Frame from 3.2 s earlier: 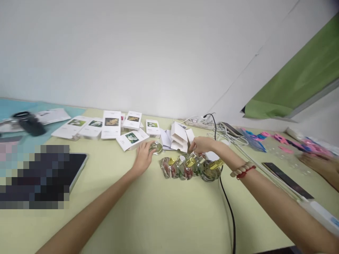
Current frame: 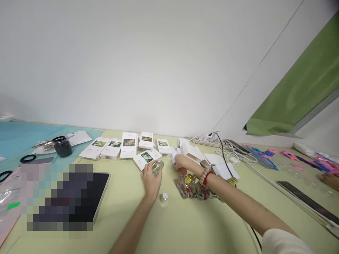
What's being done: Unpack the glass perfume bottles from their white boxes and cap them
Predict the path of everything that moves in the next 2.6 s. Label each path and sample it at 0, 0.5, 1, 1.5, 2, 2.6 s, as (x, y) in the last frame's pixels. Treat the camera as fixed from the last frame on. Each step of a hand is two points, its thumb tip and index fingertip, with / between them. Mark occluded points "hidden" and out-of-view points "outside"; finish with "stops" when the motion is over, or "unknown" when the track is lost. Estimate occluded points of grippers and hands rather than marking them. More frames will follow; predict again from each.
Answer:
clear glass perfume bottle: (157, 167) (159, 168) (162, 171) (166, 176) (165, 180) (164, 180)
left hand: (159, 169)/(157, 162) (161, 168)/(158, 162) (165, 169)/(162, 166) (160, 166)/(164, 170) (158, 166)/(162, 172) (158, 167)/(162, 174)

